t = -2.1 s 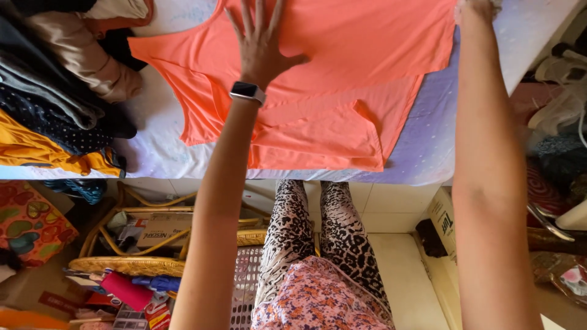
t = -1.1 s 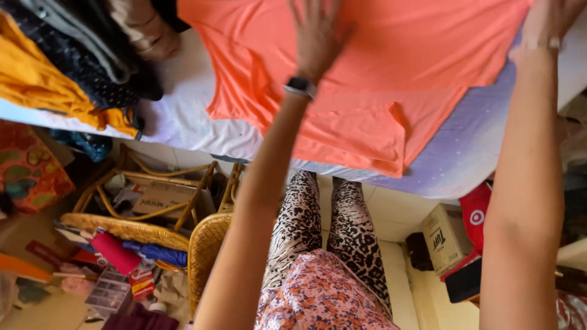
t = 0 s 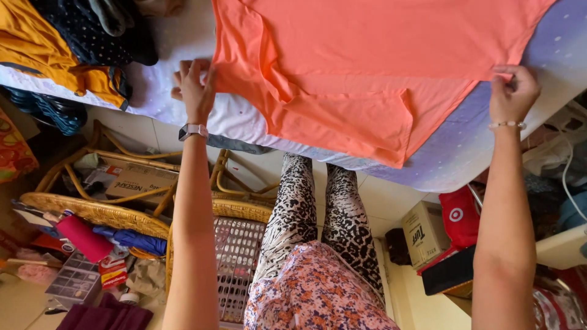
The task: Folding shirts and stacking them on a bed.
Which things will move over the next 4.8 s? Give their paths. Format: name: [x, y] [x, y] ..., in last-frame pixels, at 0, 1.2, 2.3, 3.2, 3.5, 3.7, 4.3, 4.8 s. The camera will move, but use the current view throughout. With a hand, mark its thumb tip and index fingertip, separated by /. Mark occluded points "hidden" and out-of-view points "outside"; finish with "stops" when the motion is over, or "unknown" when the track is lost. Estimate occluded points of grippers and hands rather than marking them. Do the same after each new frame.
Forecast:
coral sleeveless top: [353, 55] [350, 60] [375, 50] [366, 53] [360, 56] [359, 59] [359, 63] [353, 65]
left hand: [210, 66]/[211, 69] [189, 76]/[185, 75] [293, 44]/outside [252, 98]/[220, 71] [268, 100]/[206, 72] [271, 104]/[201, 75] [258, 61]/[236, 31] [237, 67]/[213, 49]
right hand: [502, 77]/[498, 68] [477, 97]/[491, 80] [525, 84]/[526, 87] [423, 98]/[426, 97] [474, 97]/[475, 101] [472, 122]/[473, 123] [446, 141]/[452, 135] [395, 154]/[408, 157]

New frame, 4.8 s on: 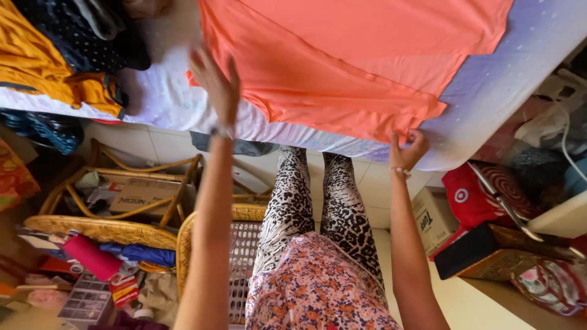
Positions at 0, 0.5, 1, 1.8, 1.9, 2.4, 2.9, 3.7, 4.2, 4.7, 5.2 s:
coral sleeveless top: [344, 48] [343, 59] [341, 77] [345, 92] [345, 97] [350, 86] [346, 76] [335, 63] [335, 52] [339, 43] [340, 46]
left hand: [230, 56]/[205, 40] [276, 124]/[273, 124] [274, 132]/[269, 133] [290, 139]/[286, 129] [318, 137]/[320, 123] [328, 100]/[323, 82] [224, 86]/[207, 71] [180, 76]/[177, 72] [197, 32]/[203, 25] [183, 13]/[186, 5] [244, 52]/[222, 23]
right hand: [395, 131]/[409, 132] [395, 155]/[405, 152] [388, 159]/[405, 155] [388, 168]/[404, 162] [377, 163]/[389, 152] [362, 176]/[377, 157] [411, 124]/[434, 105] [428, 115]/[431, 111] [413, 57]/[439, 30] [414, 65]/[459, 45] [323, 138]/[335, 116]

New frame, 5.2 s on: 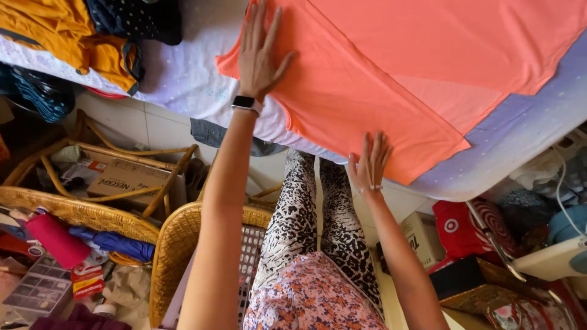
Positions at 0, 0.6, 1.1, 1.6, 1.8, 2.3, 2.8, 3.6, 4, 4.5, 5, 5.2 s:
coral sleeveless top: [394, 62] [384, 77] [380, 89] [385, 88] [392, 83] [408, 66] [398, 68] [398, 65] [397, 68] [397, 67] [396, 63] [395, 63]
left hand: [292, 50]/[278, 14] [213, 62]/[210, 61] [305, 141]/[309, 136] [304, 123]/[302, 121] [321, 88]/[311, 91] [221, 91]/[232, 63] [222, 65]/[222, 60] [209, 77]/[208, 52] [324, 54]/[327, 38] [306, 54]/[304, 35] [232, 74]/[224, 62] [238, 72]/[231, 65]
right hand: [350, 154]/[368, 132] [362, 183]/[388, 161] [401, 185]/[401, 168] [423, 176]/[422, 174] [466, 149]/[469, 148] [478, 124]/[509, 109] [491, 126]/[498, 96] [475, 120]/[504, 92] [494, 92]/[523, 73] [501, 91]/[525, 76] [457, 126]/[482, 130] [460, 129]/[472, 130]

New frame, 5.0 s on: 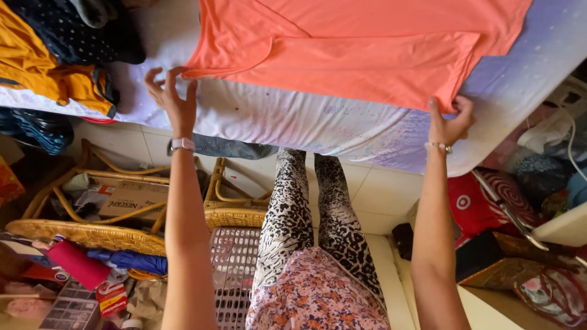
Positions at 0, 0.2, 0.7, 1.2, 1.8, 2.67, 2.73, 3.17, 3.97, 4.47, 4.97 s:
coral sleeveless top: [353, 44] [352, 44] [351, 40] [348, 21] [355, 26] [354, 31] [355, 30] [362, 11] [348, 29] [348, 33] [339, 34]
left hand: [196, 82]/[184, 72] [200, 79]/[191, 73] [185, 68]/[178, 69] [255, 101]/[256, 96] [322, 97]/[327, 92] [312, 98]/[288, 62] [326, 113]/[309, 94] [285, 50]/[290, 33] [312, 28]/[319, 16] outside outside
right hand: [432, 98]/[457, 98] [436, 100]/[449, 100] [437, 118]/[459, 118] [433, 102]/[457, 85] [427, 56]/[438, 53] [408, 114]/[433, 95] [386, 100]/[405, 79] [501, 35]/outside [481, 50]/[494, 44] [465, 60]/[494, 44] [461, 81]/[477, 70]

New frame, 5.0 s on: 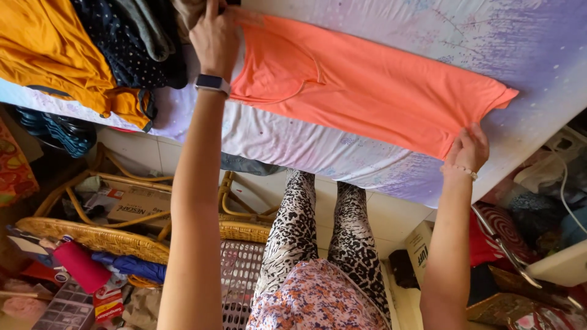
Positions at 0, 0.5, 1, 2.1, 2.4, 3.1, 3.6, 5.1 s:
coral sleeveless top: [358, 82] [357, 86] [363, 89] [357, 86] [357, 86] [340, 81] [367, 80] [351, 152]
left hand: [229, 23]/[230, 18] [327, 108]/[326, 94] [330, 93]/[325, 79] [234, 111]/[230, 105] [232, 106]/[227, 106] [402, 176]/[395, 163] [444, 151]/[439, 151] [303, 194]/[308, 188]
right hand: [462, 131]/[476, 124] [453, 126]/[464, 124] [446, 135]/[460, 124] [300, 61]/[296, 46] [257, 46]/[248, 17] [473, 102]/[490, 79] [504, 95]/[515, 84] [351, 157]/[353, 150]

